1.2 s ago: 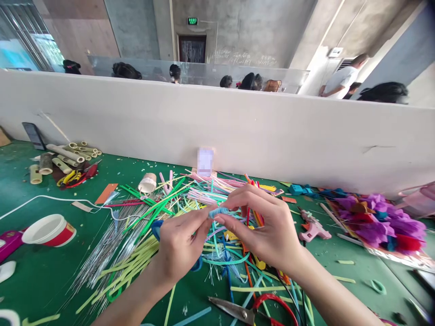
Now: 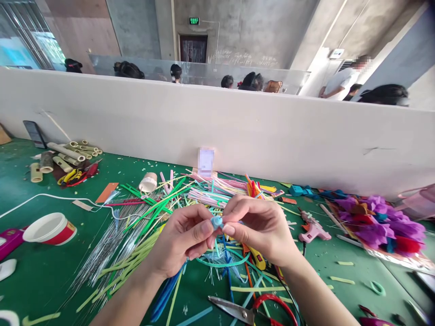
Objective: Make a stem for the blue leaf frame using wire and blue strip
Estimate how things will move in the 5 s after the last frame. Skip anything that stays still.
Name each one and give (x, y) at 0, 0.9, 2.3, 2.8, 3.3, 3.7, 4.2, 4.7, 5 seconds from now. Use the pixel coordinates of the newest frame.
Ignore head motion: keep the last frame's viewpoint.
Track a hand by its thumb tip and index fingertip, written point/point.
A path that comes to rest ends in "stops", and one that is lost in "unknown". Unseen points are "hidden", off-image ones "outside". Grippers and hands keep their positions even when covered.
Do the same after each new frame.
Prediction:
blue leaf frame with wrapped stem: (175, 276) (172, 293) (183, 293) (180, 299) (183, 304) (173, 297) (182, 292) (171, 250) (173, 256)
left hand: (213, 221)/(214, 229) (214, 223)/(217, 235) (218, 226)/(220, 231) (220, 233)/(220, 239) (224, 238)/(225, 245) (220, 234)/(221, 240) (221, 233)/(221, 238) (217, 226)/(220, 228) (219, 225)/(218, 230)
right hand: (221, 231)/(227, 230) (224, 230)/(221, 222) (219, 228)/(226, 229) (222, 237)/(233, 234) (223, 237)/(231, 236) (219, 237)/(229, 236) (221, 229)/(228, 230) (220, 228)/(219, 220) (227, 225)/(220, 218)

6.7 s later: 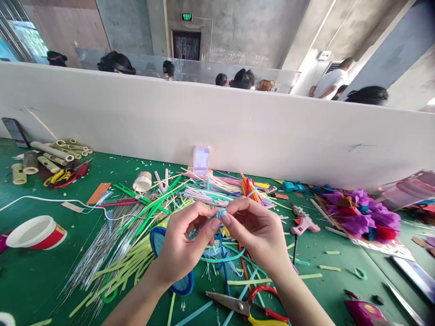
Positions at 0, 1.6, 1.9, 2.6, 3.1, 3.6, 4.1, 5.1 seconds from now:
blue leaf frame with wrapped stem: (175, 257) (171, 271) (171, 268) (171, 248) (169, 241) (170, 237) (171, 240) (176, 241)
scissors with red and yellow handles: (247, 308) hidden (274, 306) (235, 201) (233, 196) (238, 198) (235, 195) (242, 194)
left hand: (219, 223)/(221, 221) (208, 206)/(212, 202) (206, 204)/(209, 195) (201, 193)/(203, 187) (196, 190)/(198, 182) (195, 187)/(195, 178) (196, 187)/(196, 181) (198, 186)/(196, 183)

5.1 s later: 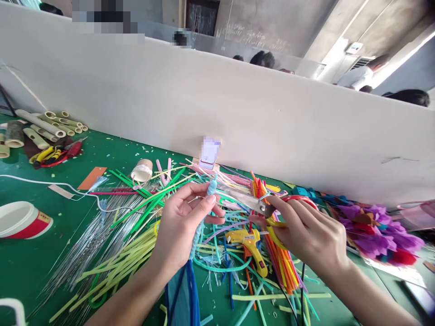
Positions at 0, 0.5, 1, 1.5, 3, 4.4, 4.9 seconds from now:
blue leaf frame with wrapped stem: (185, 276) (182, 277) (178, 284) (179, 301) (194, 324) outside outside
scissors with red and yellow handles: (271, 210) (258, 271) (252, 291) (245, 313) outside stops
left hand: (217, 195)/(213, 190) (193, 181)/(198, 182) (188, 183)/(195, 183) (202, 200)/(210, 198) (226, 225)/(235, 223) (233, 223)/(235, 224) (221, 211)/(223, 207)
right hand: (266, 213)/(269, 201) (250, 276)/(253, 263) unknown

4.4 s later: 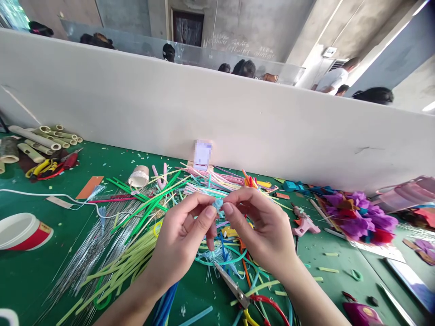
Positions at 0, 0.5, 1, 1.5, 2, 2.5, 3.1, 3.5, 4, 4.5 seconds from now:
blue leaf frame with wrapped stem: (167, 297) (162, 290) (159, 294) (161, 288) (160, 298) (165, 296) (164, 264) stops
scissors with red and yellow handles: (247, 303) (247, 303) (264, 309) (214, 233) (211, 231) (215, 232) (198, 261) (195, 275) stops
left hand: (217, 207)/(221, 209) (209, 200)/(211, 197) (204, 195)/(205, 192) (204, 192)/(202, 190) (204, 197)/(208, 195) (205, 199)/(208, 196) (196, 188)/(199, 191) (197, 192)/(202, 194) (202, 192)/(204, 194) (200, 203)/(207, 201)
right hand: (224, 208)/(224, 208) (266, 311)/(246, 283) (239, 305)/(249, 271) (199, 242)/(207, 224) (200, 234)/(201, 225) (209, 224)/(205, 227) (197, 267)/(202, 261) (216, 217)/(212, 214) (206, 206)/(201, 197) (215, 202)/(213, 195)

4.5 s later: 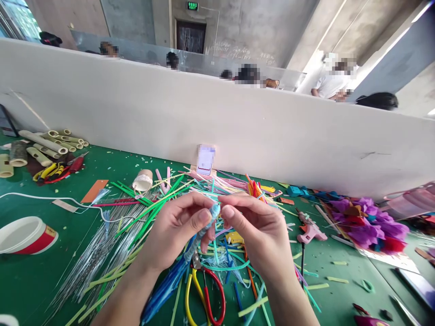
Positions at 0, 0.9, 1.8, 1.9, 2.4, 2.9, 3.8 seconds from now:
blue leaf frame with wrapped stem: (174, 275) (172, 275) (173, 276) (172, 278) (216, 240) (215, 194) (204, 234)
left hand: (208, 210)/(214, 208) (207, 208)/(211, 218) (208, 203)/(216, 204) (209, 204)/(214, 206) (185, 207)/(201, 202) (186, 182)/(187, 179) (201, 197)/(197, 191)
right hand: (223, 209)/(221, 202) (210, 218)/(212, 209) (213, 215)/(208, 204) (212, 211)/(210, 209) (266, 163)/(256, 172) (329, 204)/(314, 207) (210, 258)/(209, 274)

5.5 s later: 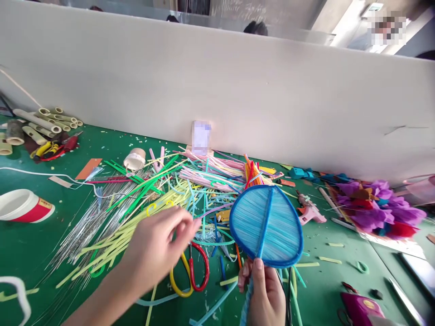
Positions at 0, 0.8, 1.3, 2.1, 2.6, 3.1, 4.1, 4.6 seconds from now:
blue leaf frame with wrapped stem: (264, 235) (165, 217) (166, 211) stops
light blue pipe cleaner strip: hidden (158, 205) (187, 227) (188, 246) (191, 256) (194, 253) (197, 255) (202, 249)
left hand: (183, 238)/(183, 240) (154, 210)/(155, 220) (172, 225)/(171, 237) (180, 233)/(176, 245) (184, 241)/(178, 254) (188, 247)/(187, 258) (189, 242)/(188, 250) (200, 249)/(195, 257)
right hand: (255, 256)/(247, 268) (160, 239)/(160, 243) (203, 227)/(201, 233) (191, 271)/(195, 272) (198, 286)/(198, 284) (202, 263)/(201, 264) (200, 263)/(200, 263) (208, 266)/(206, 266)

